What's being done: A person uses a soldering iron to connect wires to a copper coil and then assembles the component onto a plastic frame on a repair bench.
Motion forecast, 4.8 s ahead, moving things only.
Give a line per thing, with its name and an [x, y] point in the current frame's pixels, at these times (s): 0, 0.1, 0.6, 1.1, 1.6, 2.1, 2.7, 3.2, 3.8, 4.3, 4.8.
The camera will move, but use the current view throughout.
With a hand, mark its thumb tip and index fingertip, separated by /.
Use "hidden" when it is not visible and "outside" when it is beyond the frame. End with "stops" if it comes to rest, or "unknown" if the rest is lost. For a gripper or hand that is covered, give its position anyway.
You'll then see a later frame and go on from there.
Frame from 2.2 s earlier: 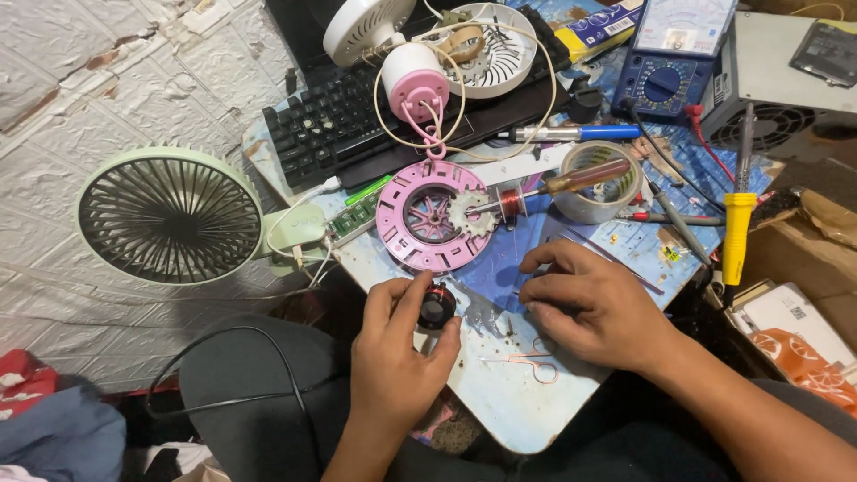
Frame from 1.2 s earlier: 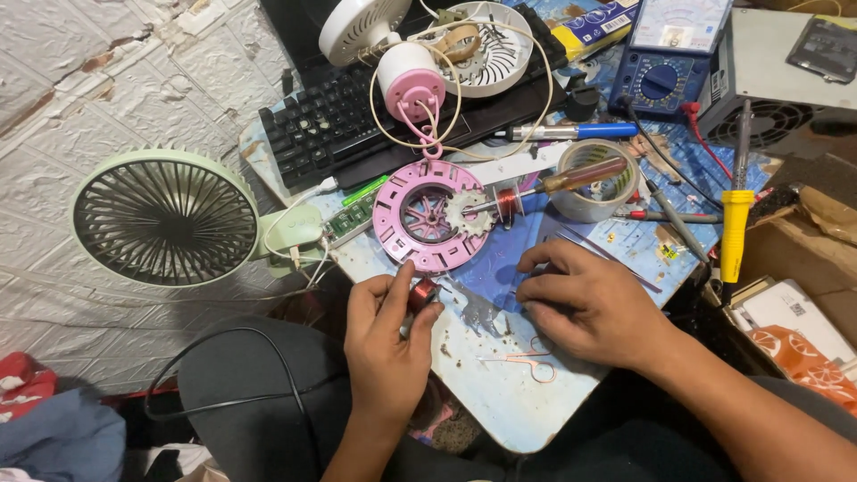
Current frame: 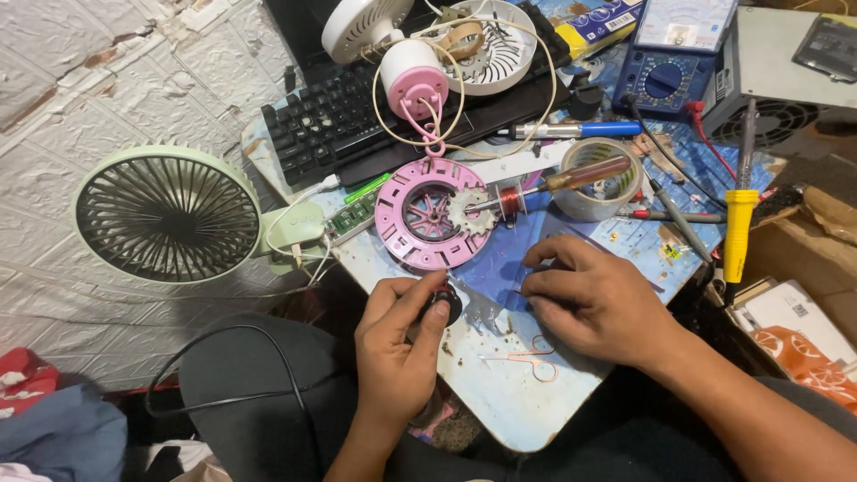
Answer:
small black spool with copper coil: [443, 303] [444, 304] [441, 300] [449, 302] [457, 304] [465, 306] [446, 322] [443, 320] [442, 318] [437, 315] [434, 312]
left hand: [441, 305]/[438, 272] [443, 304]/[447, 278] [448, 301]/[448, 276] [469, 294]/[464, 269] [484, 313]/[495, 285] [458, 322]/[498, 304] [440, 314]/[451, 296] [435, 304]/[441, 278] [458, 331]/[451, 289] [456, 324]/[456, 310] [448, 319]/[454, 310]
right hand: [535, 301]/[521, 292] [536, 302]/[522, 292] [535, 314]/[523, 307] [541, 327]/[526, 324] [557, 294]/[541, 290] [553, 267]/[543, 265] [535, 294]/[523, 284] [537, 300]/[524, 289] stops

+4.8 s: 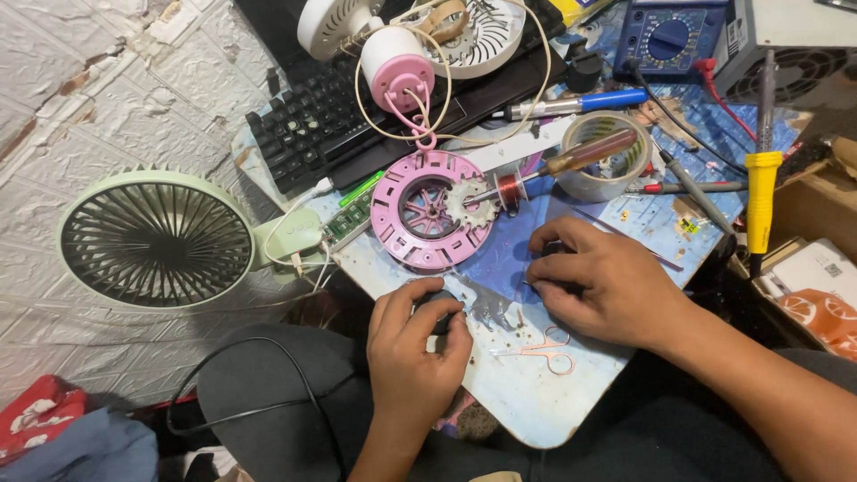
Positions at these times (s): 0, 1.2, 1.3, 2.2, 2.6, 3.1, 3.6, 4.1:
left hand: [454, 317]/[460, 307] [415, 321]/[415, 289] [414, 321]/[416, 291] [527, 296]/[516, 275] [525, 287]/[524, 276] [518, 284]/[522, 276] [517, 277]/[519, 267] [518, 278]/[523, 267]
right hand: [540, 290]/[526, 279] [544, 289]/[525, 277] [546, 287]/[527, 274] [546, 278]/[533, 259] [547, 275]/[537, 264] [543, 283]/[530, 272] [536, 277]/[531, 270] [534, 272]/[531, 275]

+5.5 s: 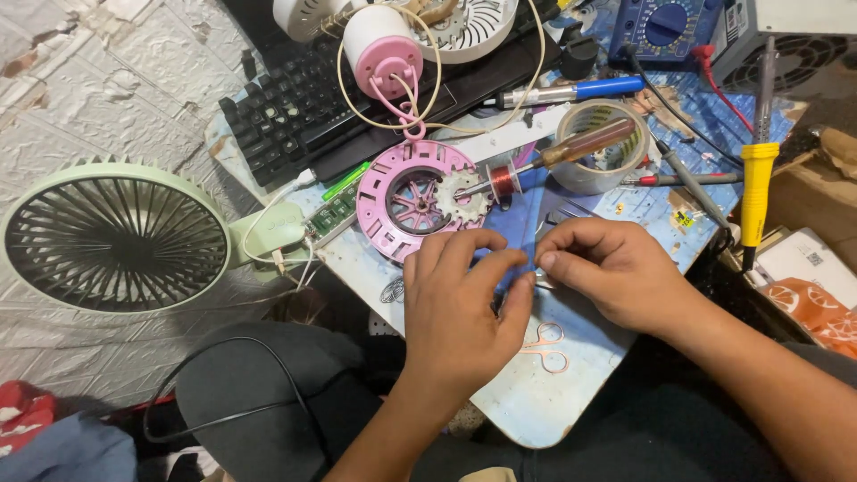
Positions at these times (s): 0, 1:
left hand: [525, 280]/[521, 260] [512, 261]/[519, 259]
right hand: [544, 260]/[538, 264] [542, 330]/[539, 313]

